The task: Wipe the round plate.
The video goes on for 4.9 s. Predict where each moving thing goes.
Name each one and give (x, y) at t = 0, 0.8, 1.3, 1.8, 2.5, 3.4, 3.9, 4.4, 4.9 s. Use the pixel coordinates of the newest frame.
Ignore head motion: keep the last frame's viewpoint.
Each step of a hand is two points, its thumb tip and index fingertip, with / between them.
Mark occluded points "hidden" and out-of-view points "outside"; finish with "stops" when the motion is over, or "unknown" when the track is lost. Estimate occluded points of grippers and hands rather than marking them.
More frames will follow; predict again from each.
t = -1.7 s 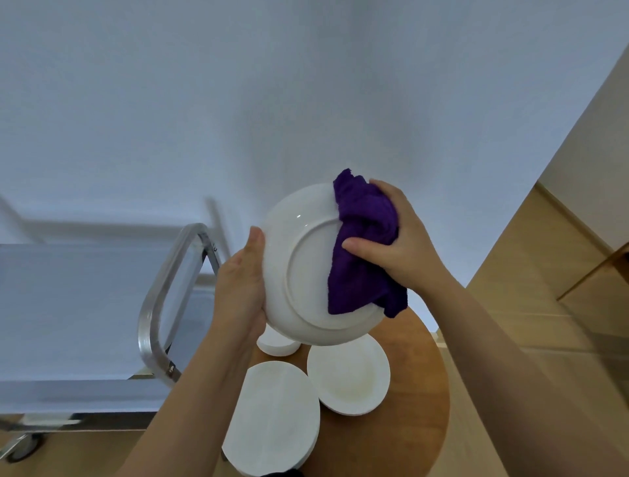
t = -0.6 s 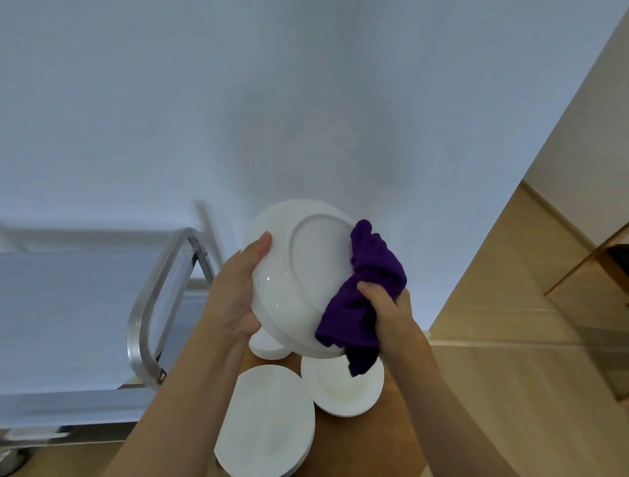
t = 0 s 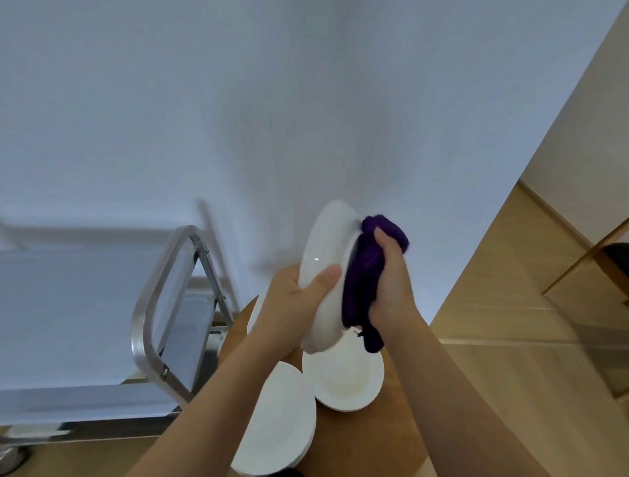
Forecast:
purple rag: (368, 275) (337, 301) (366, 304) (319, 286) (328, 374) (323, 400) (320, 417) (354, 372) (380, 373)
round white plate: (329, 275) (285, 245) (291, 288) (270, 307) (273, 312) (265, 407) (265, 412) (268, 420) (268, 420)
round white plate: (343, 370) (343, 370) (343, 370) (343, 370) (343, 370) (343, 370) (343, 370) (343, 370) (345, 341)
left hand: (332, 261)/(337, 274) (246, 224)/(268, 221) (234, 281)/(266, 286) (206, 280)/(224, 306) (192, 283)/(209, 314) (213, 414)/(212, 427) (214, 418)/(214, 430) (300, 351)/(291, 357) (310, 354)/(301, 359)
right hand: (366, 231)/(351, 238) (324, 287)/(333, 268) (332, 294)/(339, 269) (288, 312)/(308, 260) (323, 299)/(308, 324) (306, 387)/(309, 379) (307, 393)/(309, 387) (350, 355)/(351, 348) (375, 358)/(376, 357)

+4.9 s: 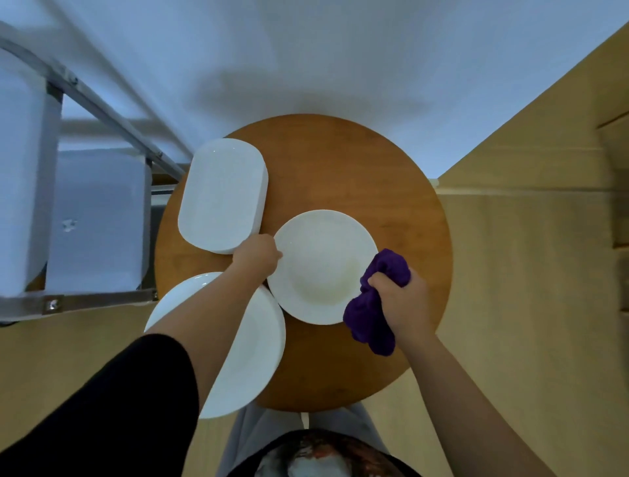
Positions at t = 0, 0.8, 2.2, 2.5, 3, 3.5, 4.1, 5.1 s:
purple rag: (374, 303) (415, 320) (219, 427) (292, 435) (130, 393) (159, 348) (264, 394) hidden
round white plate: (322, 266) (324, 259) outside outside outside outside hidden hidden
left hand: (280, 249)/(269, 254) (276, 211)/(289, 219) (90, 305)/(196, 293) (50, 284)/(172, 255) (74, 260)/(192, 269) (27, 264)/(166, 268) outside/(50, 296) outside/(138, 186)
right hand: (370, 279)/(372, 278) (420, 278)/(420, 281) (176, 431)/(181, 387) (274, 445)/(321, 422) outside/(166, 357) (154, 410)/(111, 305) (249, 388)/(251, 321) unknown

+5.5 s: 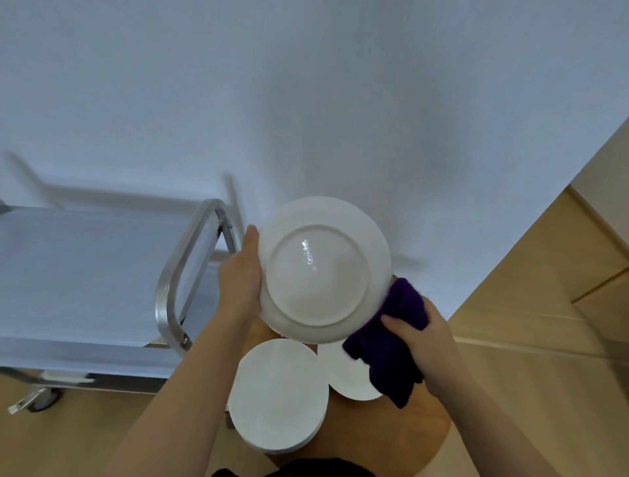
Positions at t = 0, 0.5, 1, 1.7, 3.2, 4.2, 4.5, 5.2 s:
purple rag: (391, 339) (348, 280) (380, 268) (402, 268) (368, 327) (343, 403) (329, 404) (361, 383)
round white plate: (322, 269) (317, 299) (327, 251) (343, 262) (298, 285) (282, 385) (276, 392) (276, 393)
left hand: (252, 223)/(269, 256) (286, 227)/(277, 274) (243, 225)/(264, 244) (301, 222)/(331, 225) (297, 282)/(306, 282) (231, 386)/(231, 393) (224, 393)/(222, 401) (277, 346)/(270, 334)
right hand: (376, 317)/(391, 286) (321, 289)/(326, 199) (373, 248)/(419, 217) (396, 238)/(404, 219) (373, 296)/(364, 280) (326, 378)/(333, 367) (323, 380)/(330, 367) (354, 365)/(365, 354)

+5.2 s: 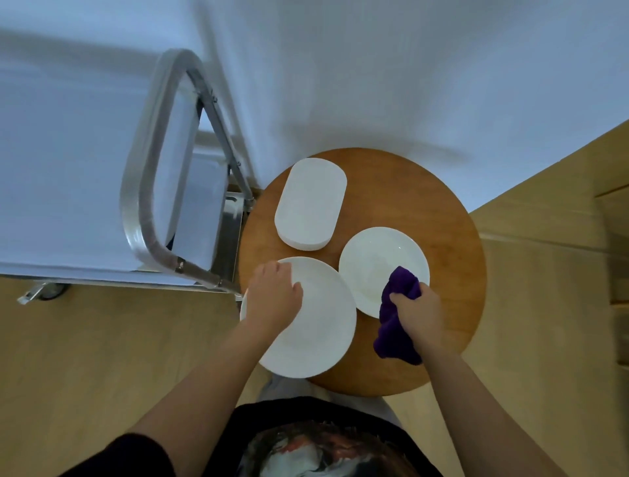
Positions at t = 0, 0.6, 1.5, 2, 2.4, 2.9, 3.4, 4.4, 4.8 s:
purple rag: (397, 317) (427, 306) (464, 271) (455, 224) (420, 254) (448, 245) (386, 259) (451, 207) (412, 220)
round white plate: (382, 269) (379, 276) (440, 246) (442, 250) (420, 234) (382, 233) (402, 311) (369, 197) (380, 157)
left hand: (297, 276)/(287, 259) (341, 260)/(337, 262) (397, 220)/(410, 227) (382, 208)/(403, 217) (326, 188)/(369, 211) (293, 179)/(338, 197) (338, 188)/(369, 213) (273, 142)/(319, 139) (322, 171)/(317, 164)
right hand: (389, 297)/(404, 284) (423, 291)/(432, 282) (451, 266)/(496, 255) (416, 210)/(463, 172) (370, 263)/(350, 224) (442, 238)/(445, 188) (367, 266)/(345, 188) (432, 181)/(469, 144) (413, 200)/(453, 194)

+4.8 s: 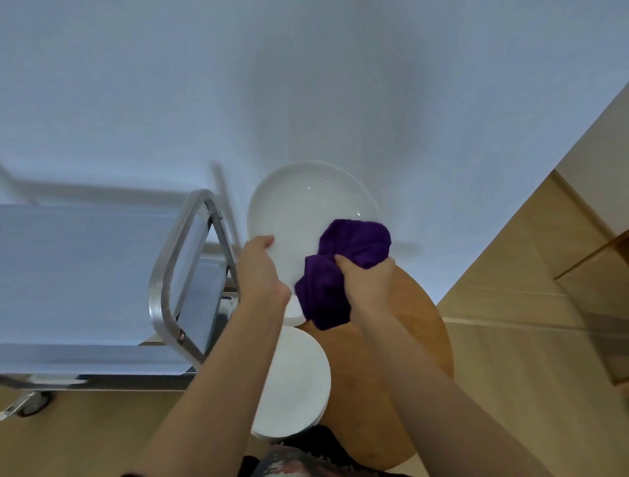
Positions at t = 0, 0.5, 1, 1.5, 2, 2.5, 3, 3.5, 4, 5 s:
purple rag: (339, 268) (385, 307) (399, 262) (306, 239) (351, 245) (374, 263) (406, 254) (350, 289) (310, 247) (357, 305)
round white plate: (313, 231) (322, 236) (289, 264) (332, 271) (318, 277) (318, 227) (333, 260) (295, 221) (300, 261) (286, 269)
left hand: (279, 238)/(276, 235) (250, 206)/(275, 211) (235, 197)/(239, 230) (275, 235)/(277, 256) (282, 211)/(271, 256) (241, 195)/(262, 215) (287, 210)/(318, 211) (284, 207)/(288, 208) (290, 225)/(302, 241) (280, 273)/(287, 296)
right hand: (334, 253)/(362, 251) (333, 283)/(338, 311) (399, 244)/(412, 226) (316, 214)/(325, 177) (315, 231)/(325, 190) (377, 226)/(376, 220) (383, 208)/(376, 215) (383, 247)/(367, 244) (299, 214)/(294, 200) (365, 264)/(354, 275)

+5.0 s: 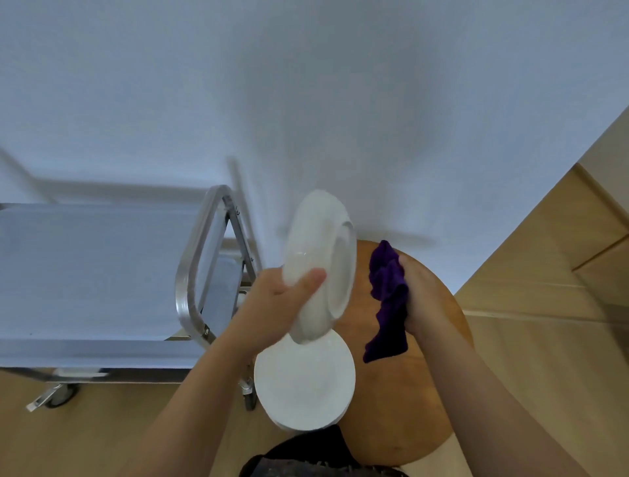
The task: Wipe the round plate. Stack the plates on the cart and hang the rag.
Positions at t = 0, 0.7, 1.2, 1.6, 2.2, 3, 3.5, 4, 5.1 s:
purple rag: (388, 300) (388, 391) (393, 371) (372, 374) (359, 371) stops
round white plate: (319, 266) (318, 348) (306, 374) (305, 370) (306, 370) (309, 370) (306, 367) (302, 369) outside
stack of round white plates: hidden hidden hidden hidden (308, 377) (312, 375) (309, 372) (306, 374) outside
left hand: (319, 270)/(324, 292) (272, 330)/(269, 329) (262, 381)/(262, 378) (255, 373)/(252, 374) (252, 359)/(275, 357) (266, 365)/(272, 364) (258, 383)/(278, 384) (257, 391)/(269, 380) outside
right hand: (394, 258)/(383, 269) (361, 342)/(363, 348) (388, 339)/(391, 348) (362, 340)/(367, 338) (337, 336)/(326, 345) (341, 336)/(330, 342) (323, 314)/(312, 337) (309, 317)/(300, 328) (45, 314)/(15, 332)

